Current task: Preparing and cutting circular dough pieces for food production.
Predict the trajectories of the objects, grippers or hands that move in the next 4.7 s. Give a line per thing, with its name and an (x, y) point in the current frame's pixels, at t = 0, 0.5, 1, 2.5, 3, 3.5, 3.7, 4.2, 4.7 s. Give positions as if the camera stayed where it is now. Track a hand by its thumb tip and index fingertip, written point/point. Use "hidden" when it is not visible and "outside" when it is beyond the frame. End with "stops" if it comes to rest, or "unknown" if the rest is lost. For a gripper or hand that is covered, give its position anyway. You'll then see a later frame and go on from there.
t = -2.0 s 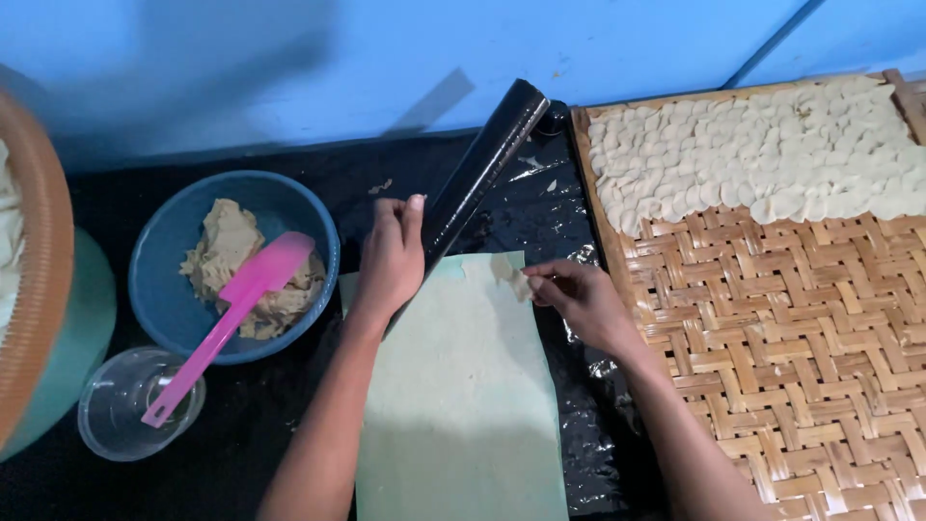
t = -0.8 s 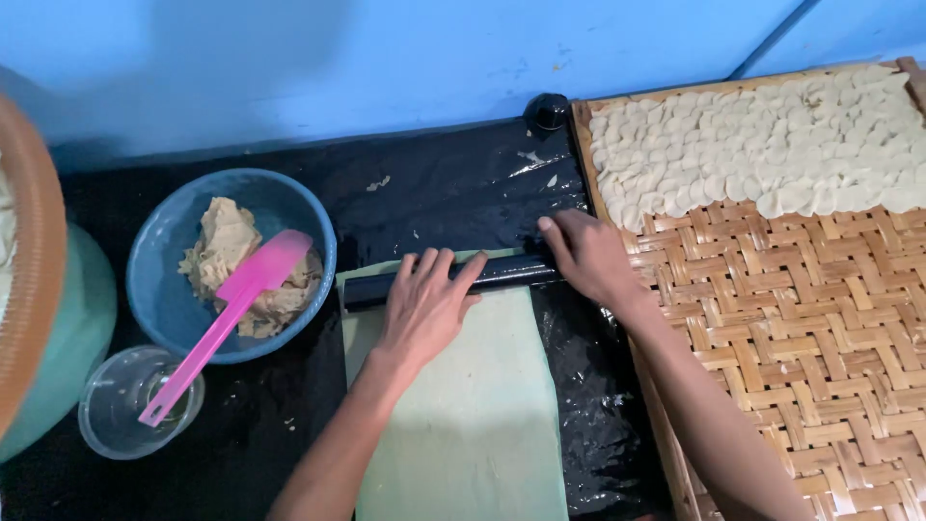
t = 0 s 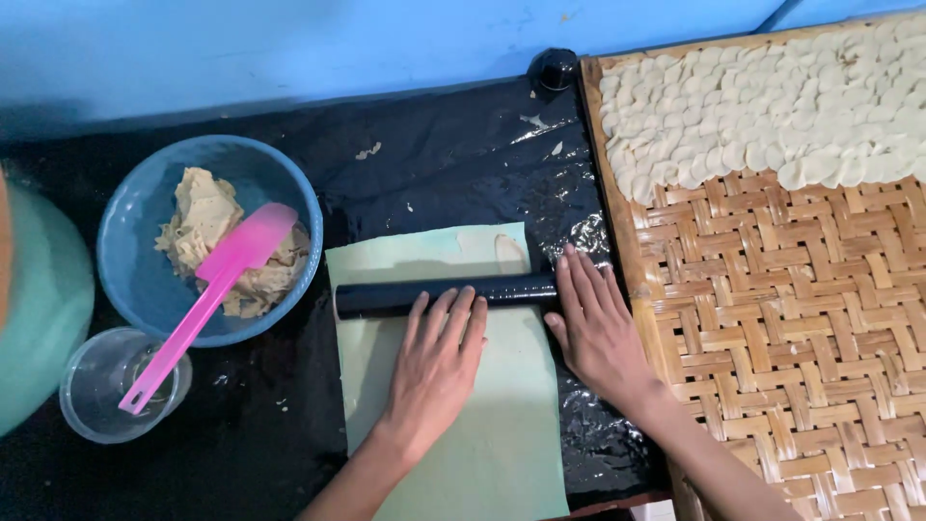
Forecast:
black rolling pin: (463, 294) (460, 274) (458, 282) (454, 246) (456, 208) (469, 187) (467, 186) (455, 178) (461, 175)
small dough scrap: (508, 253) (508, 253) (508, 253) hidden hidden hidden hidden (484, 188) (453, 248)
left hand: (480, 342)/(482, 297) (505, 285)/(487, 230) (500, 295)/(478, 236) (493, 247)/(466, 199) (490, 163)/(456, 119) (465, 200)/(458, 161) (461, 171)/(447, 159) (435, 144)/(424, 160) (439, 139)/(430, 157)
right hand: (549, 313)/(566, 255) (543, 269)/(560, 216) (535, 278)/(551, 222) (523, 241)/(537, 191) (517, 154)/(528, 116) (549, 107)/(546, 93) (546, 159)/(539, 146) (502, 194)/(493, 176) (464, 248)/(461, 238)

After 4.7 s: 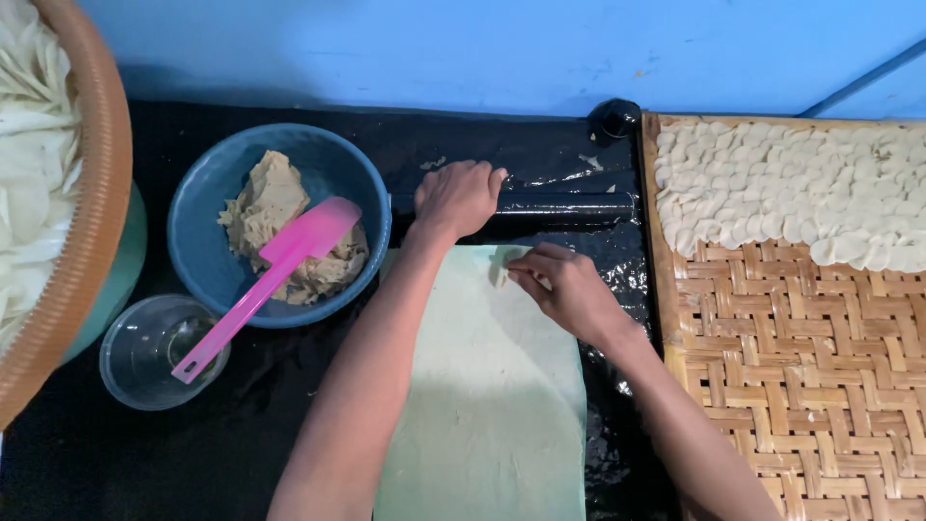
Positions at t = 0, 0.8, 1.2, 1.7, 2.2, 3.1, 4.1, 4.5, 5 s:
black rolling pin: (512, 207) (543, 160) (536, 219) (452, 257) (457, 283) (499, 284) (502, 271) (506, 281) (517, 242)
left hand: (500, 170)/(484, 186) (542, 192)/(513, 161) (524, 260)/(497, 226) (430, 317)/(411, 295) (457, 311)/(425, 279) (504, 319)/(488, 260) (520, 271)/(490, 217) (523, 290)/(495, 233) (532, 199)/(502, 149)
right hand: (513, 275)/(511, 265) (605, 258)/(599, 239) (579, 259)/(581, 256) (519, 279)/(514, 268) (525, 290)/(511, 273) (532, 285)/(553, 233) (532, 252)/(547, 209) (532, 265)/(547, 220) (548, 179)/(561, 158)

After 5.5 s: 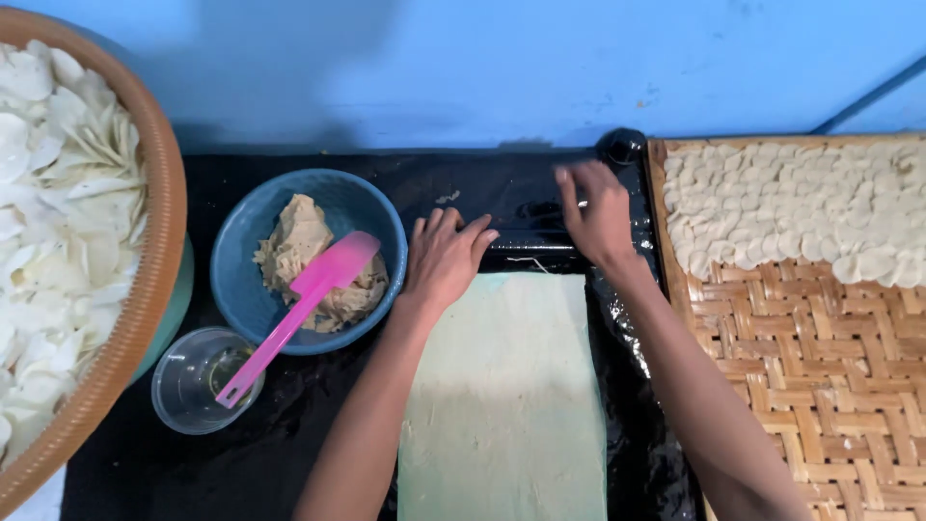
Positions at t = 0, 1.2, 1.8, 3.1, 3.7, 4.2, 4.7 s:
black rolling pin: (524, 252) (519, 230) (522, 238) (518, 312) (527, 300) (529, 306) (522, 265)
left hand: (494, 235)/(489, 217) (482, 191)/(468, 201) (511, 244)/(488, 212) (492, 337)/(490, 297) (514, 302)/(507, 252) (517, 322)/(498, 264) (527, 231)/(505, 190)
right hand: (564, 174)/(561, 173) (503, 284)/(499, 276) (516, 296)/(490, 278) (643, 302)/(626, 294) (546, 307)/(561, 262) (547, 325)/(570, 272) (553, 231)/(567, 201)

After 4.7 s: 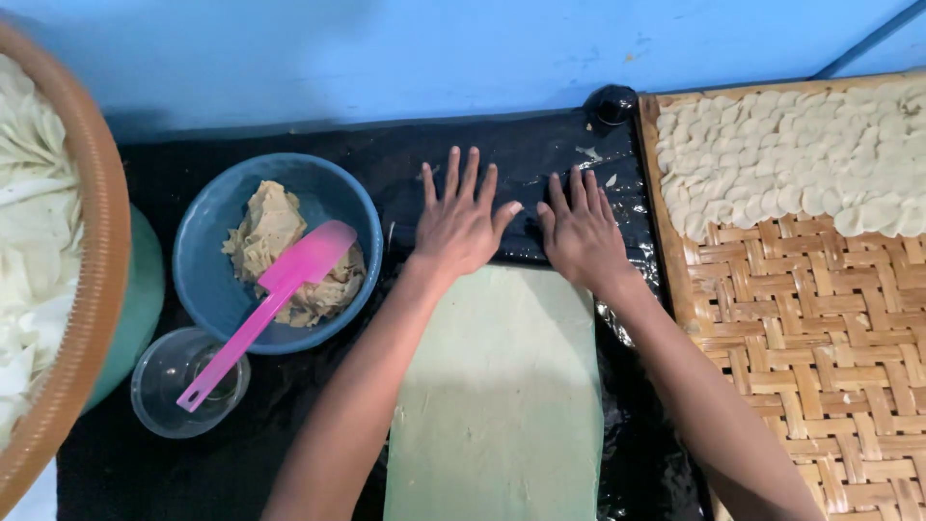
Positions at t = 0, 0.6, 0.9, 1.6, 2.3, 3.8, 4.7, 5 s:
black rolling pin: (514, 246) (511, 223) (513, 219) (509, 219) (509, 219) (515, 253) (519, 236) (514, 230)
left hand: (516, 210)/(492, 168) (477, 169)/(458, 192) (466, 163)/(450, 194) (464, 161)/(449, 194) (466, 162)/(449, 196) (493, 277)/(499, 237) (515, 225)/(493, 183) (464, 276)/(440, 233)
right hand: (544, 209)/(559, 175) (540, 229)/(530, 219) (566, 242)/(560, 232) (522, 248)/(519, 239) (515, 263)/(507, 252) (553, 245)/(562, 212) (547, 209)/(567, 171) (555, 201)/(567, 168)

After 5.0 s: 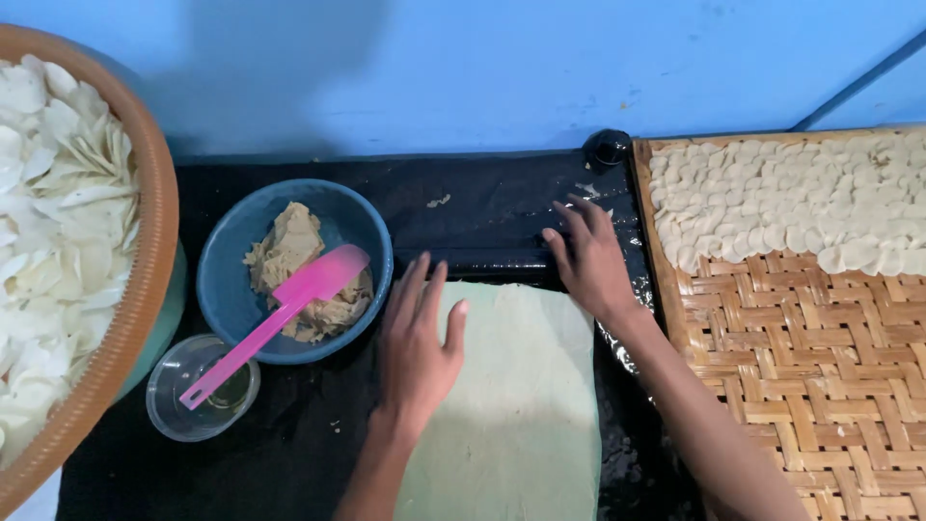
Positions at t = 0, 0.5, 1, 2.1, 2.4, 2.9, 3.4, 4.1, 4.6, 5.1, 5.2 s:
pale green sheet with rolled dough: (498, 411) (495, 411) (507, 412) (507, 412) (507, 412) (520, 417) (556, 403) stops
small round black dough cutter: (608, 149) (608, 149) (608, 149) (626, 160) (639, 195) (611, 349) (627, 303) (452, 312) (458, 303) (450, 300) (475, 294)
left hand: (462, 303)/(440, 262) (351, 408)/(341, 389) (364, 422)/(355, 402) (421, 355)/(403, 332) (417, 341)/(405, 329) (429, 327)/(419, 339) (427, 301)/(424, 278) (420, 303)/(432, 294) stops
right hand: (549, 234)/(559, 204) (512, 284)/(519, 282) (427, 270)/(422, 267) (615, 176)/(614, 137) (626, 181)/(647, 188) (621, 338)/(614, 316) (633, 286)/(634, 298) (445, 332)/(458, 290) (443, 316)/(469, 294) (446, 313)/(461, 285) (465, 307)/(483, 278)

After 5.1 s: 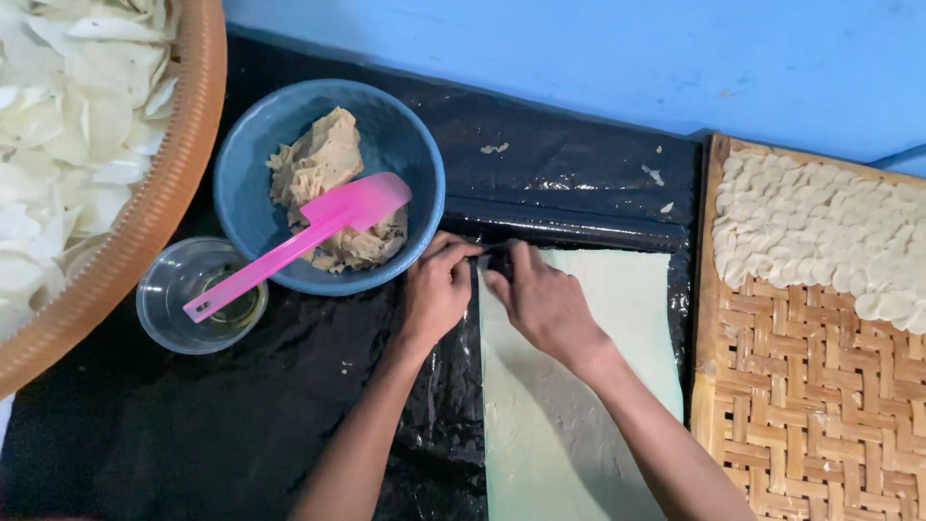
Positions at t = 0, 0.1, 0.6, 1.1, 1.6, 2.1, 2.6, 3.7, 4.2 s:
small round black dough cutter: (501, 266) (532, 267) (535, 276) (531, 276) (587, 290) (567, 274) (573, 269) (598, 275) (642, 289)
right hand: (492, 279)/(514, 252) (518, 278)/(541, 253) (521, 293)/(550, 259) (510, 285)/(541, 264) (570, 301)/(603, 276) (544, 276)/(581, 273) (562, 278)/(591, 266) (579, 276)/(613, 272) (623, 300)/(661, 285)

